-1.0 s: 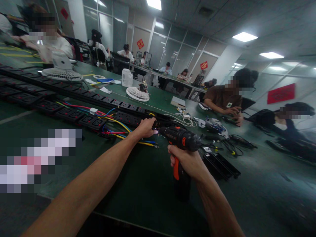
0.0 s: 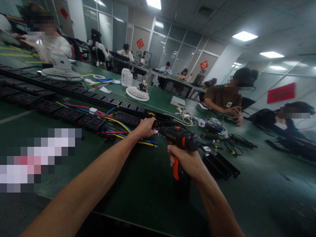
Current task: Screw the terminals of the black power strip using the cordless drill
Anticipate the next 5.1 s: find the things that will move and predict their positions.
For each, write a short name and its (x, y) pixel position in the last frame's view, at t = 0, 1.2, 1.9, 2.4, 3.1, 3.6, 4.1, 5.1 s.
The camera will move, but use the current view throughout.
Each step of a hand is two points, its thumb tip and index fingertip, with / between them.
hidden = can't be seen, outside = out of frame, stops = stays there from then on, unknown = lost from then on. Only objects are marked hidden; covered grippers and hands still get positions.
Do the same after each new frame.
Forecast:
black and orange cordless drill: (182, 145) (186, 145) (207, 155) (173, 187) (160, 178) stops
left hand: (156, 131)/(156, 122) (156, 131)/(156, 122) (154, 127)/(159, 116) (155, 130)/(159, 119) (153, 124)/(162, 120) (155, 123)/(161, 121) (154, 123)/(164, 117) (153, 122)/(157, 123)
right hand: (167, 147)/(169, 153) (171, 148)/(170, 152) (187, 158)/(186, 164) (177, 198)/(171, 154) (161, 194)/(160, 150) (175, 143)/(172, 132) (169, 130)/(169, 120) (169, 129)/(166, 123)

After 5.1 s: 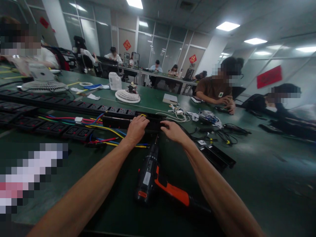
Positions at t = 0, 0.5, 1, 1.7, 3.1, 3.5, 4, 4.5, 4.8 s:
left hand: (144, 125)/(149, 124) (145, 129)/(149, 125) (144, 126)/(148, 121) (142, 125)/(146, 122) (145, 128)/(145, 125) (144, 128)/(144, 129) stops
right hand: (162, 128)/(159, 123) (166, 120)/(166, 115) (157, 130)/(153, 128) (151, 138)/(148, 136) (163, 124)/(163, 129) (163, 124)/(162, 126) (165, 123)/(162, 123) (165, 124)/(161, 122) (166, 123)/(163, 118)

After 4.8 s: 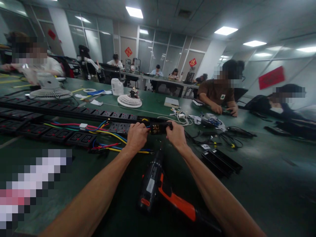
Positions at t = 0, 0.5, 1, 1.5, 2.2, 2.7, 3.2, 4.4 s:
right hand: (168, 126)/(165, 122) (168, 126)/(165, 121) (169, 124)/(167, 119) (168, 125)/(165, 120) (168, 125)/(165, 123) (166, 123)/(170, 117) (158, 132)/(154, 131) (158, 139)/(155, 136)

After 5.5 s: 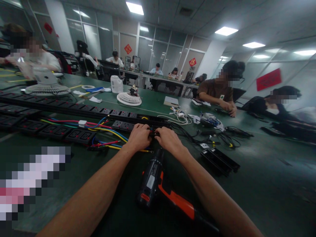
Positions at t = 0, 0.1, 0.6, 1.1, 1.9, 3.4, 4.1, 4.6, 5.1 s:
left hand: (150, 136)/(150, 136) (148, 134)/(150, 136) (148, 134)/(151, 136) (149, 134)/(151, 136) (149, 128)/(152, 128) (148, 130)/(150, 130) (149, 136)/(150, 137) (149, 135)/(149, 137) (148, 138)/(149, 139)
right hand: (156, 137)/(155, 133) (155, 136)/(155, 134) (157, 137)/(157, 137) (161, 138)/(163, 122) (171, 130)/(166, 125) (163, 126)/(164, 125) (164, 126)/(166, 129) (163, 126)/(167, 129) (166, 123)/(169, 127)

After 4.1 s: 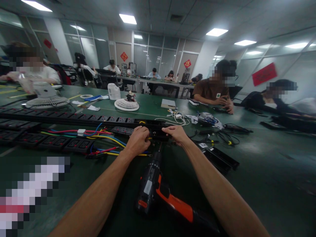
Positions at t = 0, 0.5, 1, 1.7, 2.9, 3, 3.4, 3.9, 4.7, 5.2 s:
left hand: (146, 140)/(148, 140) (146, 139)/(146, 141) (146, 142)/(147, 143) (147, 132)/(151, 132) (148, 129)/(151, 129) (148, 129)/(150, 129) (148, 130)/(152, 128) (149, 129)/(152, 127) (146, 131)/(149, 130) (147, 131)/(149, 132)
right hand: (161, 129)/(163, 131) (160, 129)/(165, 132) (163, 126)/(166, 129) (161, 123)/(163, 123) (164, 123)/(165, 124) (164, 123)/(165, 124) (163, 128)/(162, 125) (161, 125)/(162, 127) (159, 128)/(159, 129) (160, 128)/(160, 129)

